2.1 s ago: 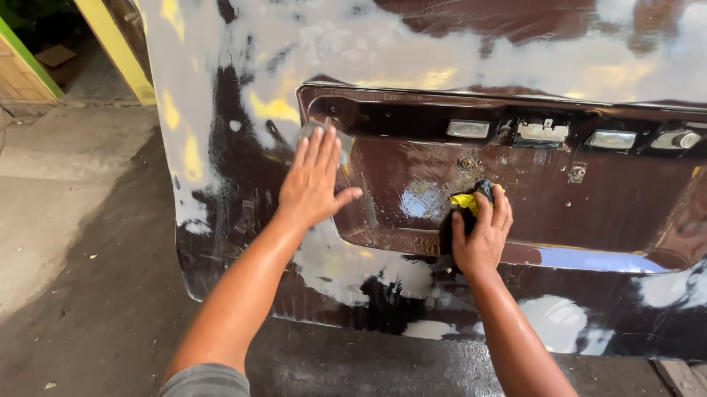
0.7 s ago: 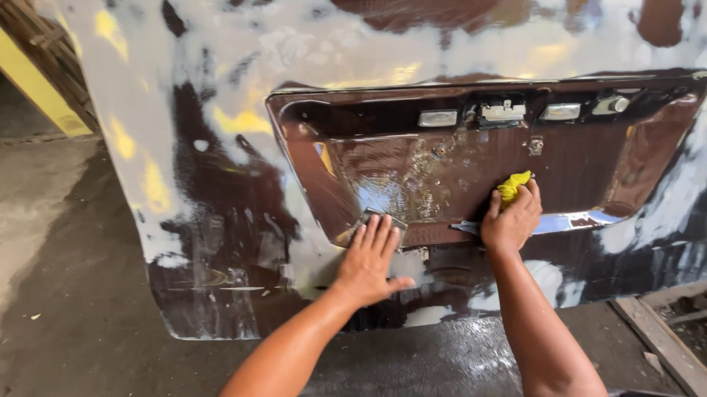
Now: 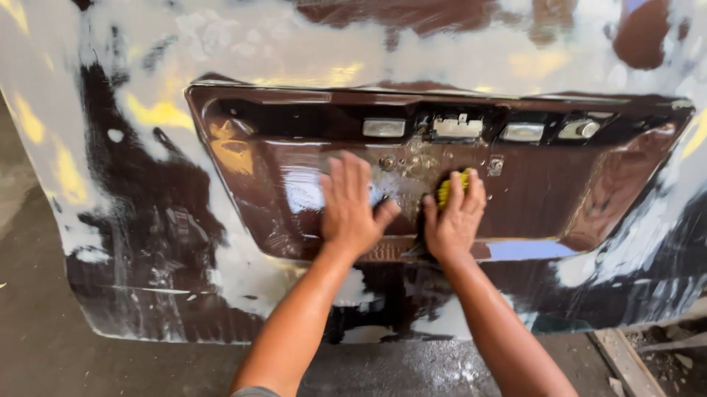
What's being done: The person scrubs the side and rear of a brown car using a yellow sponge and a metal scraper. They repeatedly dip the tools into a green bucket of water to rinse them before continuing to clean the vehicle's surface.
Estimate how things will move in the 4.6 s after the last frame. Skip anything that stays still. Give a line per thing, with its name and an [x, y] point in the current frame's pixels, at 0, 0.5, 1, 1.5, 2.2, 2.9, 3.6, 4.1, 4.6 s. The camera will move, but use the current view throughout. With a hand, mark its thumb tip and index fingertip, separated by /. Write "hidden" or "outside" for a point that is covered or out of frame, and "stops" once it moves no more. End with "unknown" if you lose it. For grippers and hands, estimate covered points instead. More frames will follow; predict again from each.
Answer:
yellow and dark gray cloth: [449, 192] [434, 187] [459, 187] [514, 183] [507, 186] [421, 183] [390, 184] [389, 189] [381, 188]
gray sandpaper piece (scraper): [351, 176] [379, 197] [382, 189] [395, 188] [419, 227] [282, 168] [325, 128] [289, 115] [276, 120]
left hand: [391, 205]/[350, 161] [412, 234]/[378, 182] [419, 224]/[404, 186] [442, 210]/[415, 179] [468, 269]/[427, 221] [338, 204]/[301, 163] [370, 171]/[351, 121] [351, 153]/[326, 110] [328, 137]/[299, 103]
right hand: [429, 197]/[457, 173] [424, 196]/[438, 170] [455, 198]/[462, 174] [508, 190]/[521, 170] [490, 188]/[516, 170] [402, 185]/[433, 165] [375, 191]/[399, 168] [372, 194]/[397, 171] [362, 198]/[388, 172]

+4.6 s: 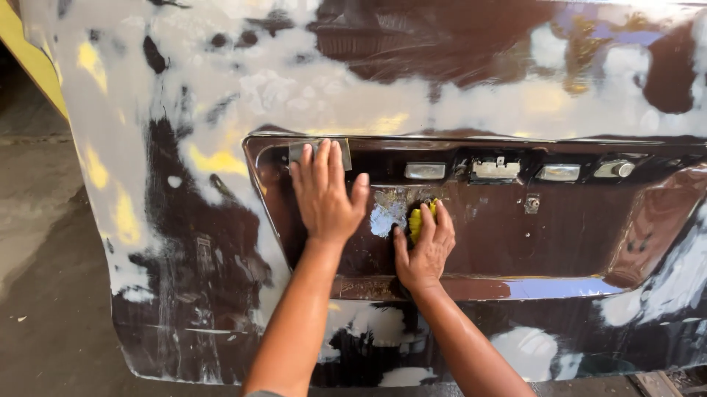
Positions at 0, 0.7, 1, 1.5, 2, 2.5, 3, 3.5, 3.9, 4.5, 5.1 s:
yellow and dark gray cloth: [418, 221] [336, 234] [332, 250] [331, 249] [335, 254] [339, 259] [330, 232] [331, 228] [334, 233] [347, 225] [345, 229]
gray sandpaper piece (scraper): [320, 154] [400, 151] [310, 155] [311, 152] [353, 153] [375, 152] [436, 145] [422, 149] [279, 145] [303, 153] [373, 156]
left hand: [372, 172]/[342, 138] [449, 180]/[416, 136] [363, 173]/[339, 144] [362, 175]/[331, 139] [380, 176]/[364, 140] [367, 167]/[381, 137] [455, 157]/[452, 142] [425, 155]/[431, 139] [281, 159]/[285, 136] [313, 168]/[317, 143] [353, 195]/[369, 168]
right hand: [398, 230]/[425, 205] [337, 252]/[330, 230] [334, 259]/[331, 234] [332, 256]/[329, 232] [336, 261]/[335, 235] [335, 258]/[333, 232] [335, 254]/[328, 232] [336, 258]/[330, 230] [334, 250]/[330, 229] [344, 234]/[347, 215] [338, 237]/[344, 218]

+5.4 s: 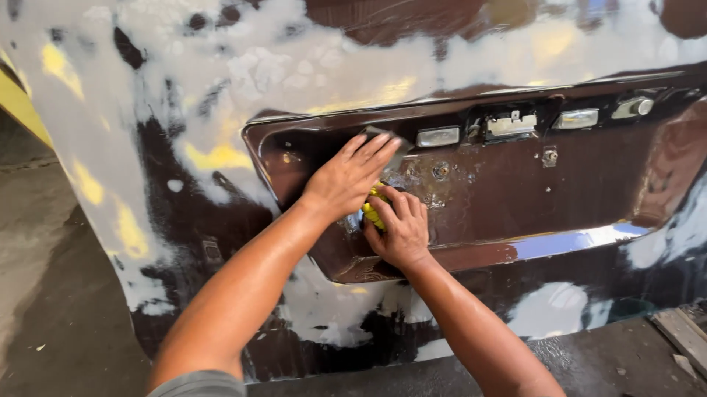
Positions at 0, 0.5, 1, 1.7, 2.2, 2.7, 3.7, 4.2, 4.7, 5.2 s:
yellow and dark gray cloth: [374, 208] [375, 217] [379, 219] [460, 211] [518, 190] [515, 187] [508, 191] [482, 205] [410, 222] [318, 187]
gray sandpaper piece (scraper): [386, 146] [393, 134] [391, 130] [341, 179] [358, 172] [344, 173] [375, 227] [433, 219] [411, 216] [389, 212]
left hand: [378, 178]/[393, 144] [382, 171]/[399, 135] [392, 170]/[400, 138] [376, 203]/[361, 170] [402, 187]/[365, 163] [403, 188]/[361, 164] [435, 237]/[386, 215] [458, 262]/[435, 212] [406, 239]/[397, 218] [342, 217]/[328, 178]
right hand: [370, 220]/[372, 197] [370, 225]/[373, 201] [372, 224]/[378, 202] [456, 220]/[466, 204] [502, 189]/[516, 177] [502, 189]/[517, 175] [498, 205]/[511, 176] [470, 210]/[481, 189] [431, 245]/[427, 212] [373, 254]/[380, 207]

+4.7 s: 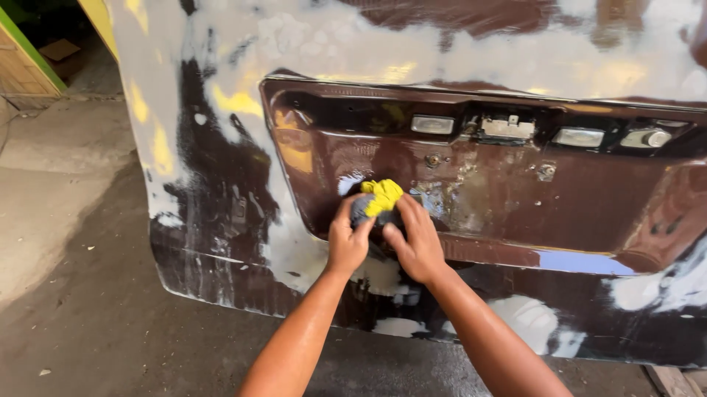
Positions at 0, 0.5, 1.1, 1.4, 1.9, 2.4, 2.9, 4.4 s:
yellow and dark gray cloth: [379, 202] [299, 150] [280, 152] [281, 158] [299, 152] [322, 161] [360, 165] [392, 165]
gray sandpaper piece (scraper): [384, 198] [363, 189] [319, 176] [318, 198] [372, 203] [368, 191] [450, 175] [554, 189]
left hand: [373, 217]/[370, 197] [316, 182]/[309, 143] [271, 159]/[261, 146] [274, 160]/[263, 145] [321, 173]/[303, 139] [345, 188]/[331, 149] [388, 195]/[368, 152] [419, 187]/[399, 150]
right hand: [389, 225]/[397, 196] [341, 223]/[356, 182] [303, 206]/[312, 166] [301, 228]/[313, 188] [329, 225]/[363, 193] [344, 218]/[360, 181] [413, 198]/[452, 165] [522, 213]/[563, 178]

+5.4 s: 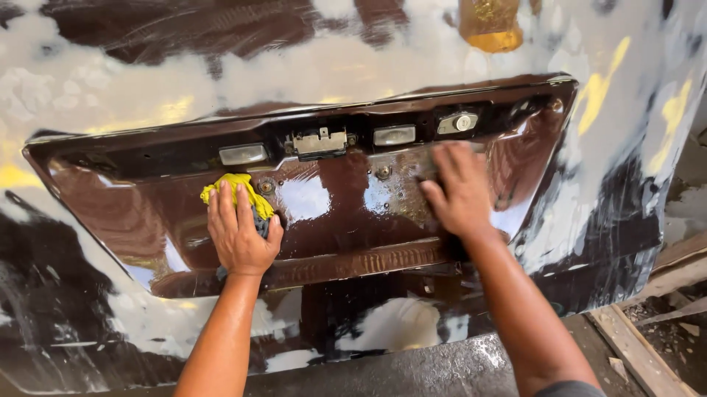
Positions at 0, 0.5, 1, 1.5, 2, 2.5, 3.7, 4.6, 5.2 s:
gray sandpaper piece (scraper): [456, 157] [448, 165] [352, 237] [398, 219] [470, 187] [417, 199] [298, 191] [358, 175] [333, 179]
right hand: [425, 182]/[441, 146] [409, 197]/[427, 157] [334, 280]/[344, 234] [366, 253]/[389, 216] [432, 209]/[465, 177] [379, 234]/[408, 197] [289, 234]/[294, 194] [332, 205]/[348, 172] [308, 200]/[321, 168]

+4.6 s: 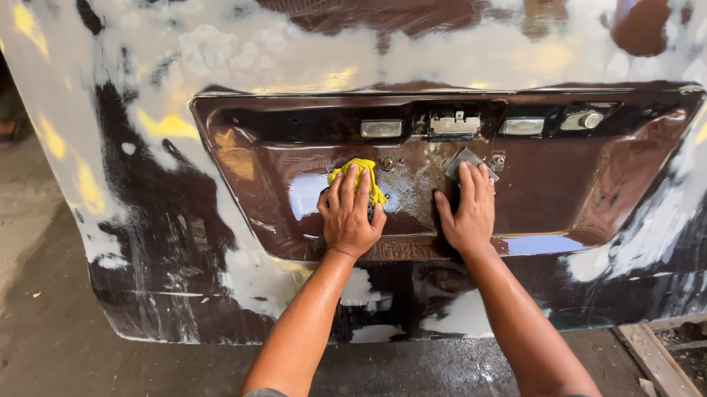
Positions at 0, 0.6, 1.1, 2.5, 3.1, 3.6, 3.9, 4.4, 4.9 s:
yellow and dark gray cloth: [357, 182] [355, 182] [351, 183] [360, 183] [362, 188] [483, 178] [525, 186] [588, 148] [490, 164]
gray sandpaper piece (scraper): [468, 169] [445, 170] [402, 187] [435, 230] [419, 246] [568, 199] [609, 194] [642, 196] [570, 188]
left hand: [378, 207]/[364, 170] [378, 206]/[363, 169] [376, 204]/[362, 169] [382, 206]/[368, 171] [384, 206]/[367, 175] [517, 207]/[496, 170] [533, 220]/[538, 186] [621, 179]/[633, 146] [501, 190]/[490, 158]
right hand: [436, 195]/[459, 165] [414, 189]/[435, 158] [392, 210]/[401, 181] [424, 268]/[423, 232] [412, 288]/[410, 251] [541, 232]/[564, 199] [586, 222]/[598, 191] [607, 225]/[619, 198] [549, 227]/[567, 183]

